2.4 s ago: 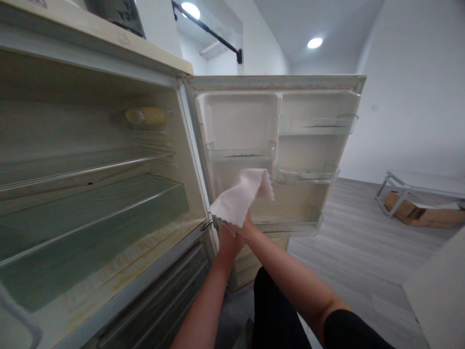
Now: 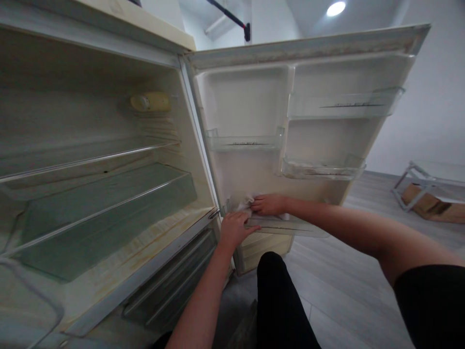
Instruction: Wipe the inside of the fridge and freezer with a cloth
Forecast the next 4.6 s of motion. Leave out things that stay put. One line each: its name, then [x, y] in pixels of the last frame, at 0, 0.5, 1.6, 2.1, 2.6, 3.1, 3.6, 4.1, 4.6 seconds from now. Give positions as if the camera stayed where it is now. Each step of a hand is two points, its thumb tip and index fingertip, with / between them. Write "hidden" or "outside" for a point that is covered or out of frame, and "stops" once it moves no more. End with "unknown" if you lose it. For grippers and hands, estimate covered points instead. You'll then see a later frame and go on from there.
white cloth: [249, 207] [292, 212] hidden [228, 223] [235, 226] [240, 226] [251, 224] [226, 233] [306, 225]
left hand: [259, 225]/[247, 225] [250, 224]/[245, 213] [236, 233]/[230, 214] [231, 238]/[225, 214] [232, 237]/[228, 215] [229, 238]/[228, 215] [228, 237]/[229, 216] [218, 235]/[226, 215] [233, 229]/[233, 214]
right hand: [261, 215]/[260, 216] [287, 210]/[284, 212] unknown

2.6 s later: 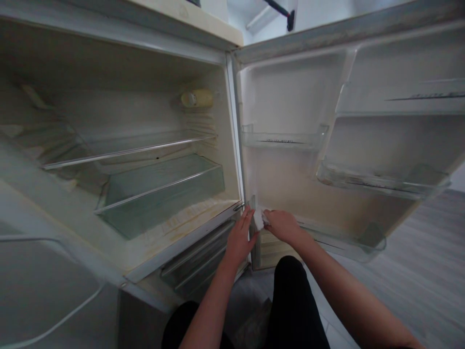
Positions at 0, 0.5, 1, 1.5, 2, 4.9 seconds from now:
white cloth: [258, 221] [263, 222] [275, 222] [249, 225] [337, 235] hidden
left hand: [255, 231]/[253, 209] [252, 231]/[253, 209] [251, 230]/[254, 210] [242, 226]/[251, 208] [256, 223]/[257, 209] [237, 239]/[236, 218]
right hand: [264, 224]/[264, 217] [270, 222]/[265, 216] [274, 239]/[273, 212] [253, 213]/[252, 212] [334, 236]/[335, 228] unknown

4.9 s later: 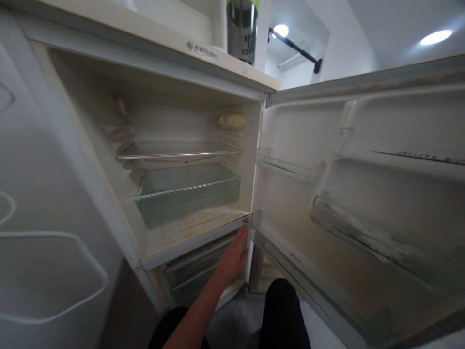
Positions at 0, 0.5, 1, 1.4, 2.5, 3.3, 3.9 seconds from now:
white cloth: hidden hidden hidden [219, 334] [233, 312] [235, 311] [248, 298]
white fridge door with clear shelves: hidden [301, 230] [153, 144] [181, 157] [185, 145] stops
left hand: [245, 250]/[248, 230] outside [165, 321]/[104, 317] [152, 242]/[90, 231] [230, 291]/[222, 276] [234, 297]/[235, 300] [235, 309]/[235, 299]

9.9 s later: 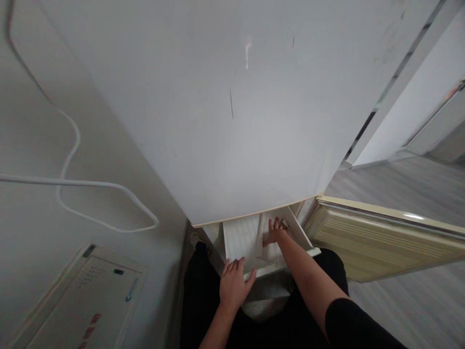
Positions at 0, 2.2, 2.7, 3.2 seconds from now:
left hand: [253, 269]/[248, 260] [251, 269]/[244, 255] [251, 268]/[239, 250] [250, 268]/[242, 250]

